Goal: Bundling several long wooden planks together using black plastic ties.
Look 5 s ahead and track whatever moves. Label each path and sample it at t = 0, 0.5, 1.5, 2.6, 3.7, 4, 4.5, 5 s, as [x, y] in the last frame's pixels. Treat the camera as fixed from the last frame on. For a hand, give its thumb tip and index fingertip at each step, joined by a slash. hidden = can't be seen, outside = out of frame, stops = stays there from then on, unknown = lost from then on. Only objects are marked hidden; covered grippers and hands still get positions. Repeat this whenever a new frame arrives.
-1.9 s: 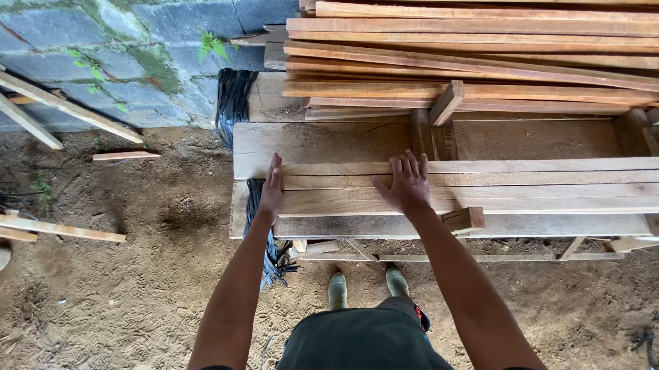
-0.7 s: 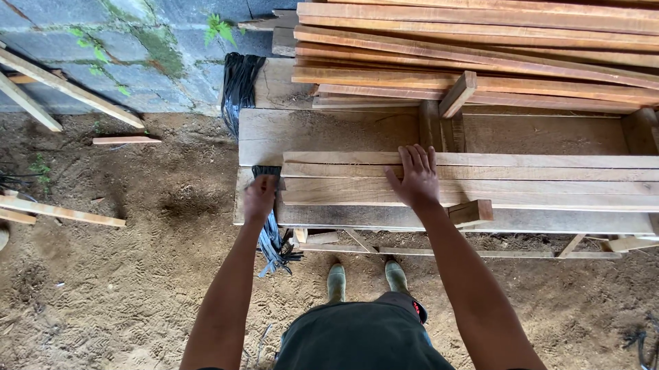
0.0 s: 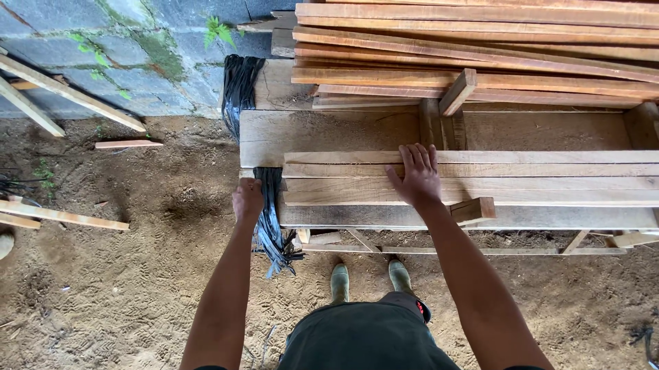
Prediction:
black plastic tie: hidden [260, 182] [445, 151] [535, 142] [508, 131] [518, 139] [537, 135] [541, 133]
left hand: [259, 182]/[256, 184] [258, 156]/[262, 156] [449, 122]/[440, 120] [477, 109]/[490, 123] [433, 100]/[444, 111] [529, 129]/[518, 109] [483, 123]/[480, 125] [479, 121]/[473, 125]
right hand: [388, 167]/[401, 146] [386, 167]/[400, 146] [436, 165]/[428, 172] [605, 163]/[597, 166] [531, 143]/[524, 140] [518, 148]/[514, 149] [571, 146]/[564, 147] [643, 154]/[632, 160]

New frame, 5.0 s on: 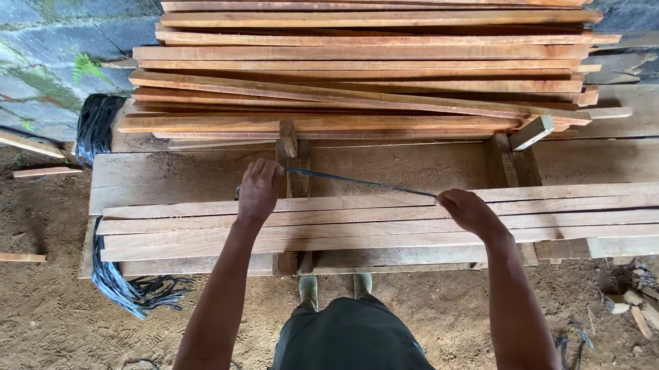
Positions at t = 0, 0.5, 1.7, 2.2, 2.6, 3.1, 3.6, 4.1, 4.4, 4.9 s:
black plastic tie: [345, 180] [355, 176] [355, 194] [347, 199] [344, 194] [340, 201] [322, 289] [335, 269] [340, 261] [331, 226]
left hand: [280, 169]/[279, 172] [339, 169]/[333, 172] [367, 282]/[365, 280] [357, 261]/[354, 248] [352, 256]/[347, 248] [335, 271]/[341, 267] [317, 285]/[334, 269] [332, 267]/[337, 258] [336, 250]/[335, 248] [329, 236]/[327, 239]
right hand: [439, 201]/[438, 205] [363, 183]/[364, 154] [360, 192]/[360, 193] [354, 198]/[357, 202] [346, 197]/[344, 196] [340, 205]/[343, 205] [337, 226]/[331, 227] [335, 196]/[331, 199] [341, 178]/[336, 182] [331, 151]/[325, 152]

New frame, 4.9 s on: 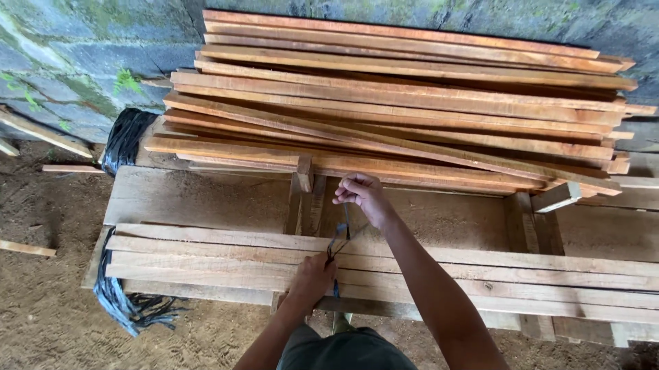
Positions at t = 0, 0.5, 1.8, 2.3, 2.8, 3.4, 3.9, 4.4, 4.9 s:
black plastic tie: [336, 257] [338, 250] stops
left hand: [333, 266]/[330, 269] [336, 223]/[336, 236] [338, 223]/[343, 220] [341, 220]/[342, 218] [343, 228]/[341, 222] [345, 226]/[336, 224] [346, 223]/[339, 220] [350, 228]/[343, 227] [347, 226]/[342, 226]
right hand: [346, 183]/[340, 183] [347, 201]/[345, 203] [361, 219]/[385, 190] [346, 231]/[340, 228] [348, 214]/[351, 214] [353, 209]/[357, 212] [349, 215]/[349, 214] [350, 224]/[352, 211] [345, 233]/[344, 218]

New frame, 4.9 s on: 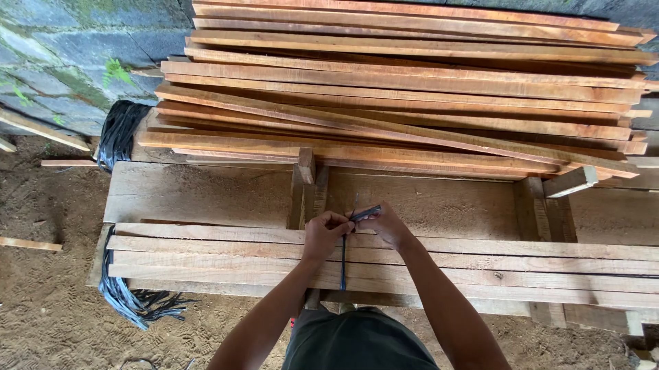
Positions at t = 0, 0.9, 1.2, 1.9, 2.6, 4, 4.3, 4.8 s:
left hand: [352, 223]/[348, 223] [350, 236]/[350, 239] [345, 232]/[346, 234] [345, 239]/[344, 238] [344, 236]/[338, 250] [346, 219]/[345, 217] [351, 226]/[348, 221] [346, 226]/[345, 221]
right hand: [351, 231]/[349, 215] [352, 220]/[355, 211] [354, 237]/[352, 227] [358, 241]/[352, 237] [353, 233]/[348, 230] [353, 232]/[355, 223] [349, 218]/[356, 217] [351, 226]/[351, 217]

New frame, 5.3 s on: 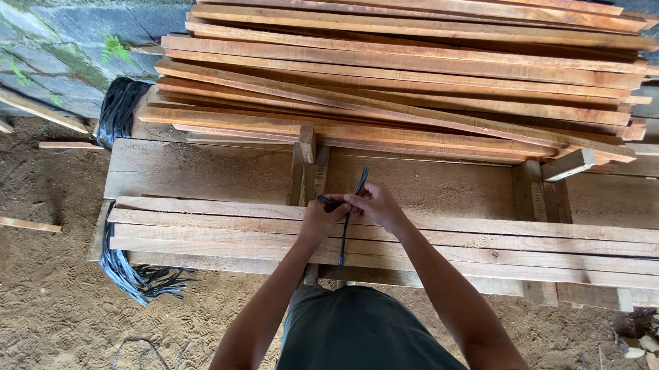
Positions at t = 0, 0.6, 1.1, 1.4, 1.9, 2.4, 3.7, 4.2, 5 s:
left hand: [349, 205]/[346, 201] [339, 209]/[340, 208] [323, 214]/[321, 212] [336, 219]/[332, 215] [332, 209]/[329, 208] [336, 208]/[329, 199] [333, 194]/[327, 204] [337, 191]/[336, 196] [342, 191]/[339, 192]
right hand: [346, 198]/[352, 200] [349, 204]/[349, 201] [348, 191]/[358, 200] [328, 201]/[334, 205] [346, 177]/[353, 182] [344, 203]/[342, 184] [349, 200]/[348, 191] [346, 204]/[346, 195] [345, 209]/[343, 199]

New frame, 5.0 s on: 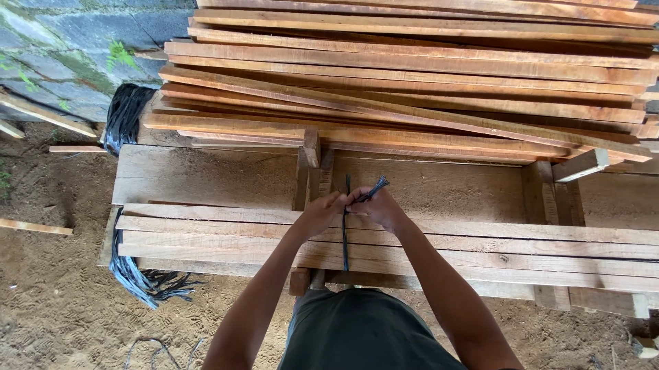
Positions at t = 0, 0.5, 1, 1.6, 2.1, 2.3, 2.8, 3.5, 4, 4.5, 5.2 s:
left hand: [347, 193]/[344, 194] [329, 186]/[341, 196] [344, 211]/[335, 209] [343, 208]/[330, 208] [347, 207]/[334, 204] [348, 207]/[338, 204] [352, 210]/[339, 205] [328, 185]/[344, 201] [323, 206]/[329, 229] [326, 209]/[330, 234] [325, 232]/[321, 225]
right hand: [350, 212]/[348, 202] [348, 212]/[348, 198] [344, 193]/[348, 193] [340, 211]/[337, 196] [351, 212]/[355, 205] [350, 208]/[358, 210] [355, 207]/[357, 205] [358, 178]/[351, 186] [353, 166]/[358, 172] [330, 186]/[334, 191] [341, 173]/[352, 178]

